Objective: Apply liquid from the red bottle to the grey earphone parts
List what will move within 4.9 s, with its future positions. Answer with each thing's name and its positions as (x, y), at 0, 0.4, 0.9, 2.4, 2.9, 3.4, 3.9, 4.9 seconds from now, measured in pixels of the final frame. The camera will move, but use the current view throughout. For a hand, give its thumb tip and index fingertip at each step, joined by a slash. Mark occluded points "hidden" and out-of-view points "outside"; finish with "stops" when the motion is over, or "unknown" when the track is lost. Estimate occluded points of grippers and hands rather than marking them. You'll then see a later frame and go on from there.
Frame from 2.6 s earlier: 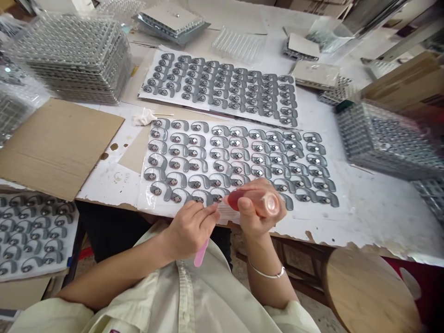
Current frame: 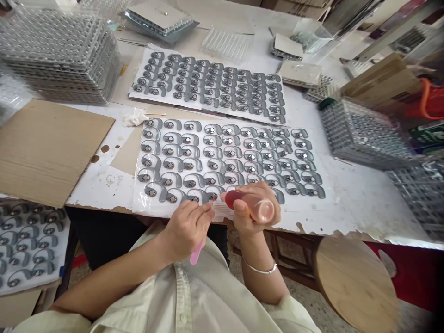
red squeeze bottle: (248, 204) (252, 207) (251, 206) (252, 227) (251, 227) (251, 225) stops
pink tweezers: (201, 239) (200, 239) (200, 239) (194, 193) (194, 194) (196, 195) (199, 192) (204, 173)
left hand: (207, 214)/(216, 212) (208, 214)/(216, 213) (206, 214)/(216, 214) (206, 195)/(213, 197) (204, 194)/(212, 197) (207, 193)/(213, 198) (211, 192)/(213, 198) (214, 188)/(215, 188)
right hand: (232, 199)/(243, 193) (234, 203)/(247, 195) (237, 200)/(246, 195) (256, 225)/(238, 219) (254, 224)/(237, 219) (253, 223)/(236, 220) (253, 223)/(235, 218) (250, 221)/(233, 218)

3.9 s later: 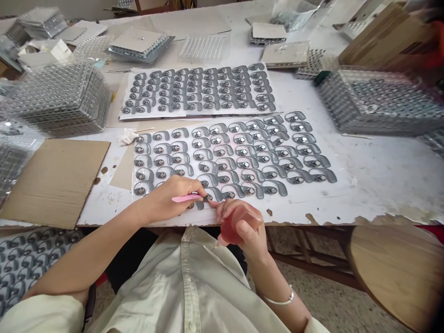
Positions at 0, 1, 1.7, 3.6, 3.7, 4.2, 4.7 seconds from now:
red squeeze bottle: (239, 225) (236, 224) (235, 224) hidden (245, 214) (294, 215) (268, 206)
pink tweezers: (189, 197) (191, 178) (192, 173) (109, 131) (98, 130) (60, 142) (161, 226)
left hand: (200, 196)/(204, 201) (203, 192)/(204, 191) (208, 189)/(205, 186) (121, 138)/(118, 138) (115, 135)/(112, 135) (91, 139)/(87, 141) (179, 208)/(186, 209)

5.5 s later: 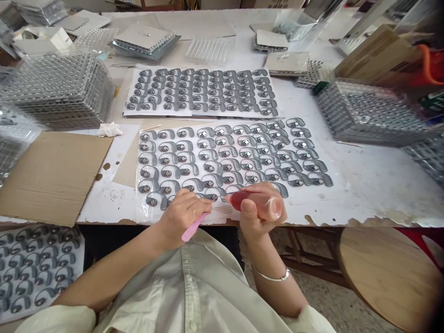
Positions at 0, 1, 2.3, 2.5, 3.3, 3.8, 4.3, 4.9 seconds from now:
red squeeze bottle: (255, 203) (252, 207) (251, 209) (250, 209) (247, 209) (244, 211) (292, 171) (244, 176)
pink tweezers: (196, 223) (195, 223) (194, 212) (193, 210) (192, 204) (193, 203) (184, 208) (201, 220)
left hand: (204, 209)/(215, 212) (203, 208)/(213, 212) (205, 204)/(209, 210) (205, 203)/(209, 208) (205, 201)/(209, 205) (203, 200)/(207, 205) (202, 200)/(204, 199) (207, 196)/(210, 201)
right hand: (242, 198)/(246, 191) (235, 200)/(243, 195) (234, 202)/(242, 198) (234, 202)/(241, 199) (232, 205)/(238, 199) (228, 207)/(237, 200) (310, 156)/(279, 159) (228, 175)/(233, 169)

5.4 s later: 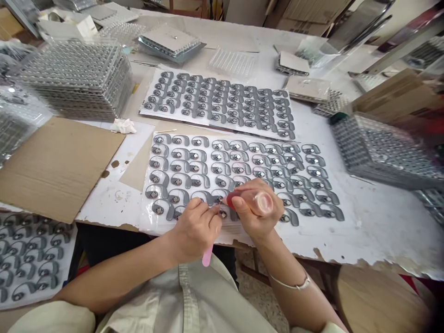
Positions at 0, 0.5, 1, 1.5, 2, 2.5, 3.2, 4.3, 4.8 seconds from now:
red squeeze bottle: (249, 201) (248, 200) (252, 200) (258, 201) (255, 200) (255, 206) (255, 207) (253, 210) (251, 210)
pink tweezers: (210, 243) (209, 242) (208, 242) (209, 241) (207, 242) (206, 238) (203, 226) (200, 211) (199, 209)
left hand: (219, 216)/(216, 224) (218, 216)/(218, 223) (218, 214)/(217, 222) (217, 214)/(217, 222) (217, 214)/(215, 224) (216, 213)/(218, 220) (212, 210)/(217, 215) (213, 206)/(215, 208) (213, 206)/(214, 208)
right hand: (232, 195)/(239, 197) (233, 193)/(240, 198) (235, 190)/(240, 197) (241, 192)/(247, 196) (239, 191)/(244, 197) (238, 197)/(245, 200) (237, 199)/(245, 202) (235, 201)/(242, 205) (232, 203)/(240, 205)

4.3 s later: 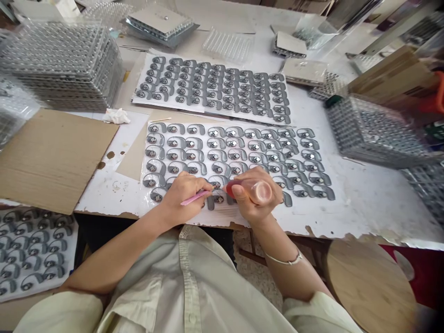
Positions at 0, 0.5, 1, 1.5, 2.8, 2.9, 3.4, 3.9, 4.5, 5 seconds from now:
red squeeze bottle: (248, 191) (246, 191) (246, 190) (326, 138) (245, 158) (245, 158) (246, 158) (247, 158) (247, 159) (256, 160)
pink tweezers: (198, 196) (197, 194) (197, 194) (198, 174) (201, 193) stops
left hand: (211, 191)/(212, 193) (211, 191)/(212, 193) (210, 191)/(212, 192) (210, 177)/(211, 178) (219, 175)/(206, 183) stops
right hand: (231, 183)/(238, 187) (229, 185)/(236, 187) (230, 184)/(238, 187) (340, 120)/(298, 133) (227, 156)/(236, 160) (228, 155)/(236, 160) (229, 154)/(237, 159) (229, 155)/(237, 158) (229, 156)/(237, 160) (238, 155)/(245, 159)

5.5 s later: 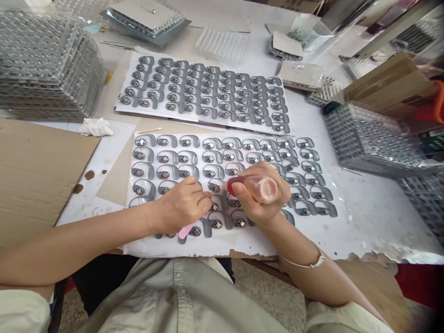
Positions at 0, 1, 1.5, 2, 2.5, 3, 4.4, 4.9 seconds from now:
red squeeze bottle: (253, 188) (253, 192) (253, 193) (251, 195) (248, 196) (251, 197) (306, 140) (266, 168)
pink tweezers: (194, 220) (192, 210) (191, 206) (191, 204) (191, 196) (187, 186) (194, 171) (196, 204)
left hand: (213, 200)/(203, 207) (202, 198)/(206, 203) (201, 197)/(208, 201) (201, 197)/(208, 201) (204, 194)/(208, 198) (203, 185)/(203, 186) (210, 172)/(211, 173) (212, 182)/(210, 188)
right hand: (231, 182)/(241, 186) (230, 186)/(241, 189) (229, 186)/(240, 190) (229, 188)/(238, 189) (227, 189)/(236, 192) (233, 191)/(237, 190) (308, 127)/(292, 134) (247, 164)/(256, 157)

